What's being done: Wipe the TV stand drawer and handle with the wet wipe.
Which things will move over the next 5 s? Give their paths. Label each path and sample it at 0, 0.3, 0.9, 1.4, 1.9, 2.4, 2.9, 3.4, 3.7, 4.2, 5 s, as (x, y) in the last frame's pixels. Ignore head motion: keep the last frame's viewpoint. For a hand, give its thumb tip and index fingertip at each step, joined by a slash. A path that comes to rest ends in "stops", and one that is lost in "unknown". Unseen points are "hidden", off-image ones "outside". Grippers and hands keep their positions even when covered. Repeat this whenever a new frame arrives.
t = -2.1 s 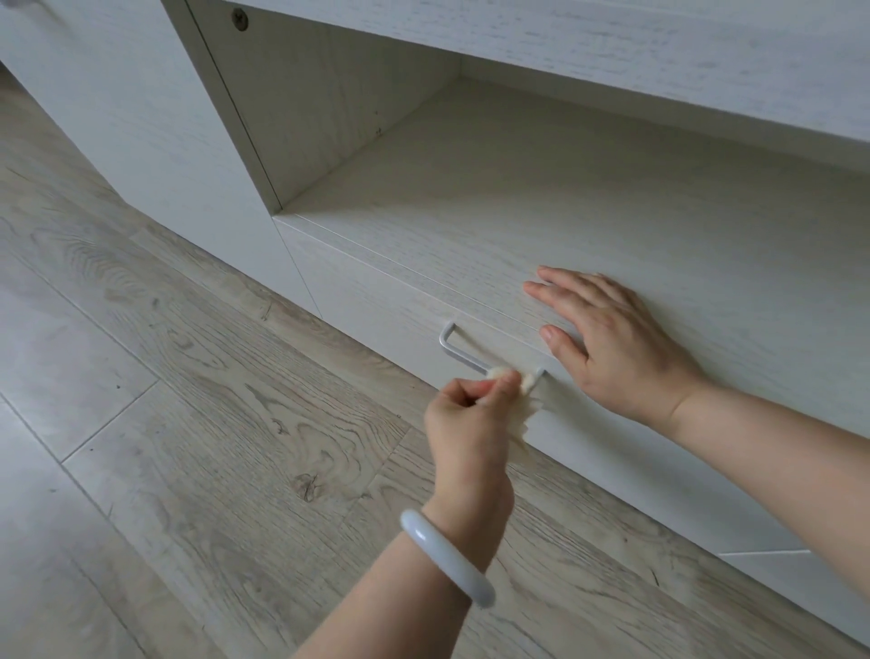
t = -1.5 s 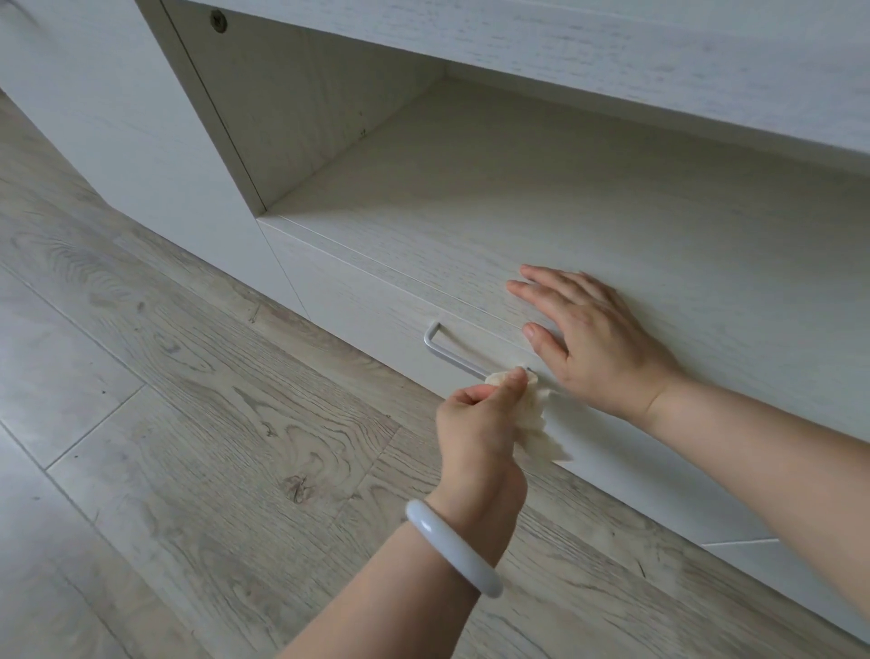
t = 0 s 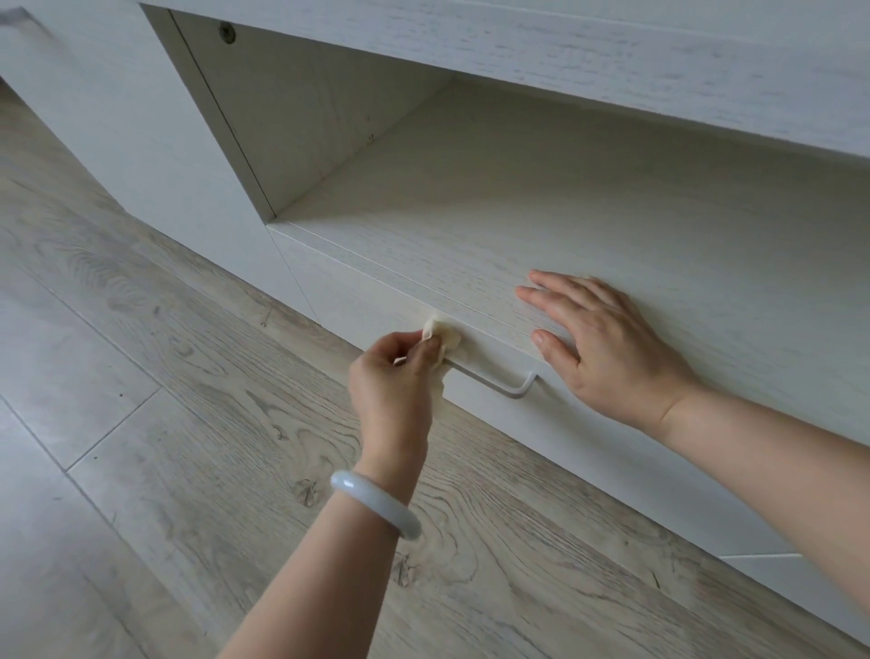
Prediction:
crumpled off-white wet wipe: (440, 340) (438, 336) (508, 378) (518, 379) (453, 348) (538, 402) (529, 407) (548, 424) (528, 401) (471, 401) (468, 396)
left hand: (434, 337)/(437, 338) (432, 330)/(431, 337) (500, 371)/(491, 381) (516, 374)/(508, 382) (455, 337)/(447, 354) (544, 398)/(533, 398) (544, 412)/(534, 393) (545, 429)/(545, 408) (526, 410)/(528, 394) (473, 399)/(474, 384) (494, 401)/(493, 395)

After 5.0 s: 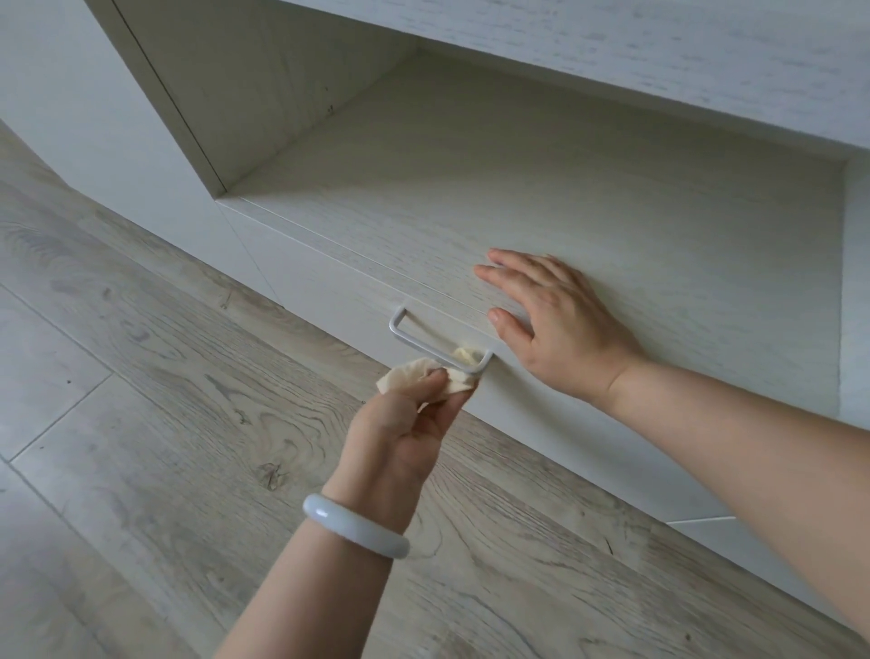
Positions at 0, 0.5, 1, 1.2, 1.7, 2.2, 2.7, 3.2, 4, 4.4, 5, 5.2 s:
crumpled off-white wet wipe: (427, 376) (372, 301) (366, 311) (381, 343) (404, 334) (360, 313) (388, 332) (403, 344) (434, 358) (478, 377) (495, 383) (445, 382)
left hand: (453, 381)/(453, 375) (378, 311)/(385, 297) (384, 322)/(387, 313) (387, 337)/(387, 333) (415, 323)/(415, 340) (371, 312)/(357, 316) (376, 304)/(385, 314) (397, 319)/(389, 325) (421, 334)/(403, 345) (468, 364)/(453, 375) (501, 385)/(493, 370) (448, 384)/(451, 367)

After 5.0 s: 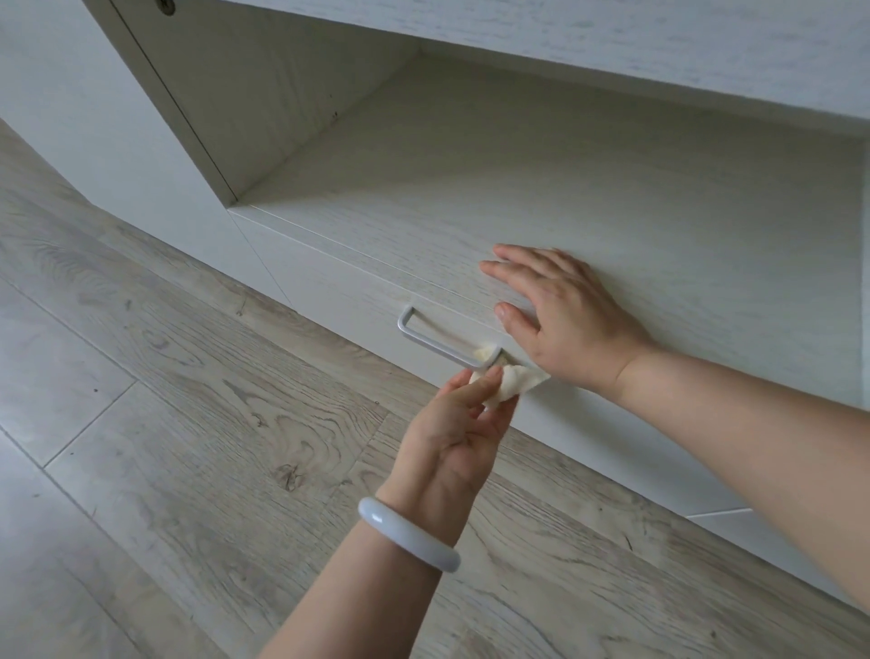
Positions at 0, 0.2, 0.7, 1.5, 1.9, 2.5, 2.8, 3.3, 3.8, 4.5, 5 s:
crumpled off-white wet wipe: (504, 378) (455, 379) (421, 348) (363, 327) (433, 330) (459, 338) (468, 346) (432, 355) (232, 439) outside outside
left hand: (510, 379)/(502, 365) (457, 380)/(460, 363) (427, 354)/(421, 347) (366, 322)/(362, 325) (438, 334)/(434, 331) (463, 349)/(467, 334) (475, 355)/(468, 342) (424, 360)/(429, 361) (199, 463)/(212, 457) outside outside
right hand: (500, 303)/(484, 263) (499, 302)/(483, 262) (501, 301)/(484, 262) (500, 303)/(484, 263) (501, 302)/(484, 261) (500, 305)/(484, 262) (503, 300)/(486, 259) (493, 314)/(489, 264) (372, 470)/(412, 396) outside outside

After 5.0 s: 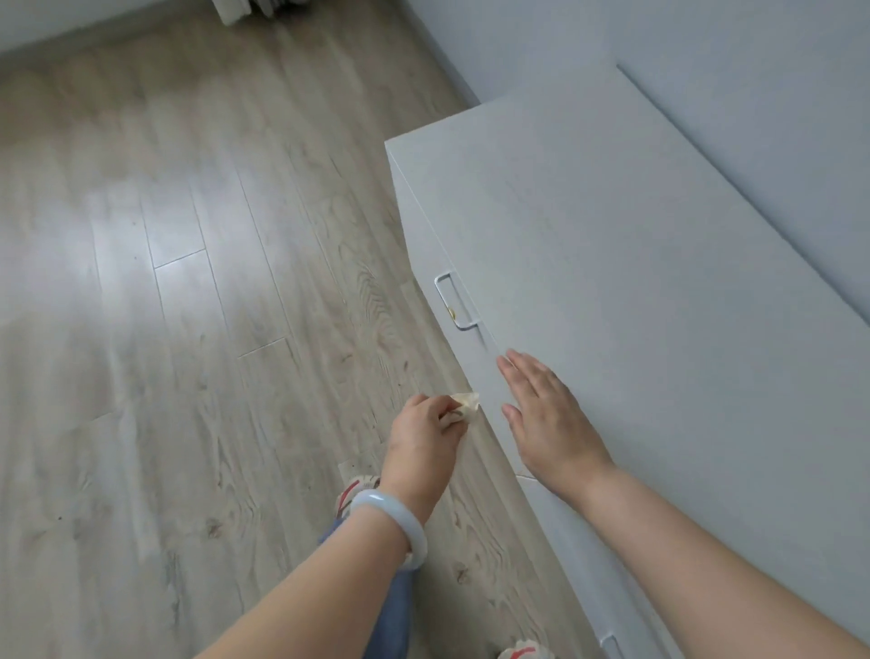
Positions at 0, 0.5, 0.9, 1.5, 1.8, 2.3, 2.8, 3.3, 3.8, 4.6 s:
crumpled off-white wet wipe: (462, 406) (409, 280) (434, 268) (431, 276) (435, 281) (437, 301) (446, 304) (455, 319) (459, 323) (429, 283)
left hand: (461, 415)/(460, 412) (401, 283)/(404, 288) (427, 254)/(441, 263) (438, 272)/(432, 273) (435, 266)/(439, 268) (438, 283)/(432, 286) (445, 290)/(435, 293) (456, 310)/(442, 314) (462, 313)/(449, 319) (430, 271)/(429, 264)
right hand: (510, 403)/(504, 362) (457, 270)/(462, 239) (456, 267)/(461, 234) (455, 269)/(460, 234) (454, 270)/(460, 234) (453, 272)/(461, 234) (454, 274)/(460, 235) (455, 273)/(459, 236) (484, 284)/(484, 251) (486, 286)/(485, 253)

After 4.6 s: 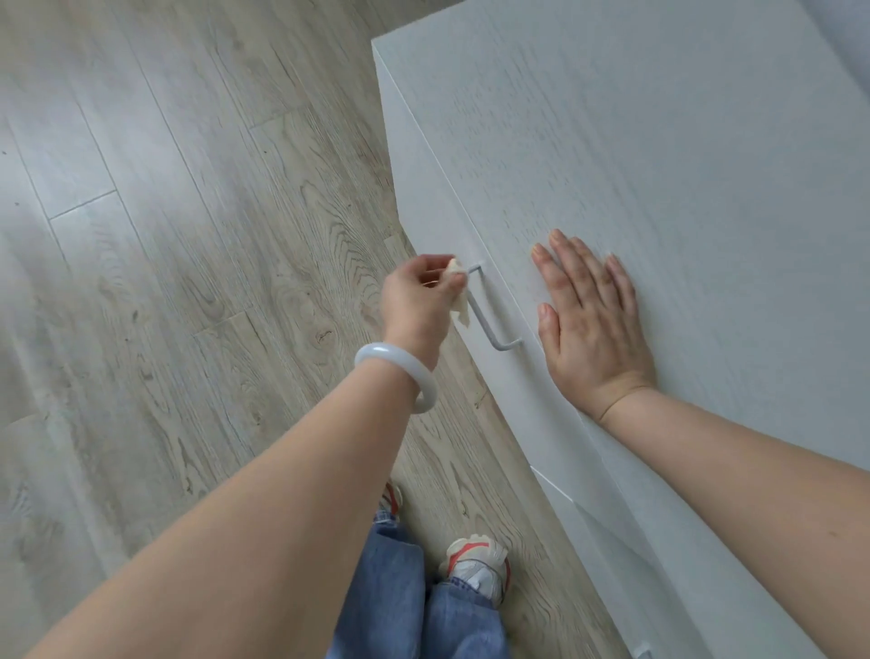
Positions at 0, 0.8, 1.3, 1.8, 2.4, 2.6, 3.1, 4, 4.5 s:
crumpled off-white wet wipe: (457, 288) (466, 277) (468, 255) (470, 264) (489, 311) (477, 297) (507, 345) (463, 344) (472, 340)
left hand: (459, 270)/(457, 258) (468, 262)/(464, 266) (464, 245)/(458, 250) (454, 255)/(460, 250) (475, 308)/(481, 316) (456, 286)/(463, 293) (488, 345)/(500, 336) (460, 354)/(461, 356) (477, 349)/(472, 333)

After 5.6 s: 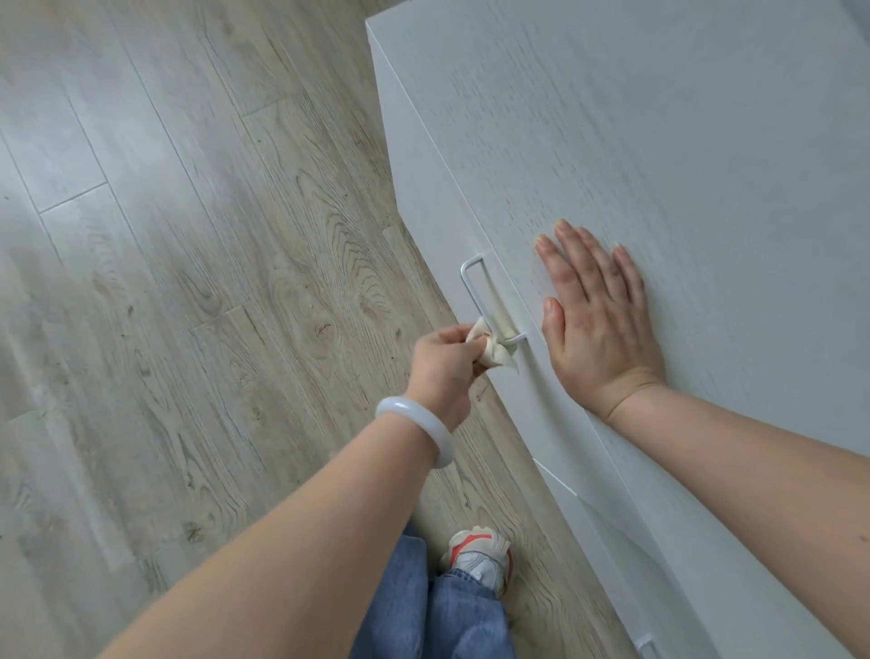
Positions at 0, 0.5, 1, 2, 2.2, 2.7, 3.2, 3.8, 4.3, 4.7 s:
crumpled off-white wet wipe: (491, 345) (469, 327) (460, 256) (459, 276) (464, 256) (462, 275) (479, 307) (498, 334) (492, 314) (498, 326)
left hand: (485, 343)/(495, 331) (465, 326)/(470, 318) (460, 256)/(463, 257) (455, 272)/(457, 272) (463, 252)/(465, 254) (458, 269)/(459, 269) (475, 303)/(467, 308) (495, 322)/(478, 332) (479, 302)/(467, 313) (491, 318)/(476, 331)

